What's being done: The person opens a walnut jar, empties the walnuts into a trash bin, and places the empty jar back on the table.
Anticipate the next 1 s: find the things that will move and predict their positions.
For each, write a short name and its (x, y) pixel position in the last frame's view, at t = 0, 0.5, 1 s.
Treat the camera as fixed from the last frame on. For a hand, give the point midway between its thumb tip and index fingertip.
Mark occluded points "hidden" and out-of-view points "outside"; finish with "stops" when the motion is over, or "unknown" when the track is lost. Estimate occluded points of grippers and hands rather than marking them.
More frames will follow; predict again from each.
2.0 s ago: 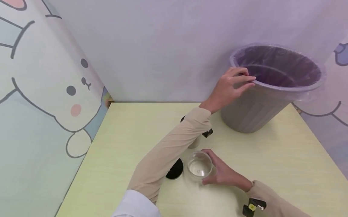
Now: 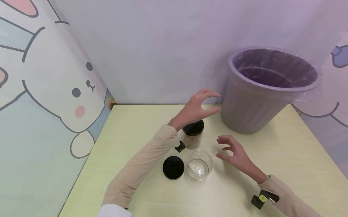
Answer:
left hand: (222, 103) (213, 106) unknown

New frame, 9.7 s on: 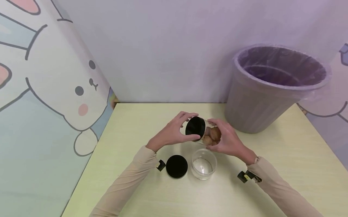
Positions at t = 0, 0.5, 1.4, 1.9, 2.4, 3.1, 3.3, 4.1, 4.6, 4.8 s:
black jar lid: (195, 128) (196, 129) (196, 128) (196, 127) (196, 129) (194, 127) (192, 127) (189, 128) (187, 131) (185, 131)
left hand: (200, 127) (198, 133) (201, 127) (200, 127) (200, 131) (198, 127) (197, 128) (194, 129) (192, 132) (191, 133)
right hand: (208, 136) (209, 136) (210, 136) (209, 136) (210, 135) (211, 136) (211, 136) (214, 135) stops

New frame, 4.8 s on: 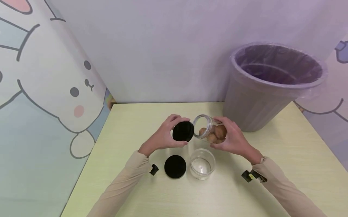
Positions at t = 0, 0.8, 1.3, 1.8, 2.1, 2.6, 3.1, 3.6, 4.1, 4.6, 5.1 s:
clear jar of walnuts: (210, 130) (211, 129) (214, 129) (218, 127) (220, 127) (226, 125) (233, 121) (244, 118) (256, 114) (269, 113) hidden
black jar lid: (183, 131) (182, 137) (183, 139) (184, 142) (185, 143) (186, 144) stops
left hand: (189, 133) (187, 138) (189, 141) (189, 143) (189, 145) (190, 147) (190, 148) (191, 146) (197, 128) (204, 111) unknown
right hand: (214, 134) (216, 133) (219, 133) (222, 132) (224, 131) (231, 130) (238, 127) (249, 125) (261, 122) (274, 119) unknown

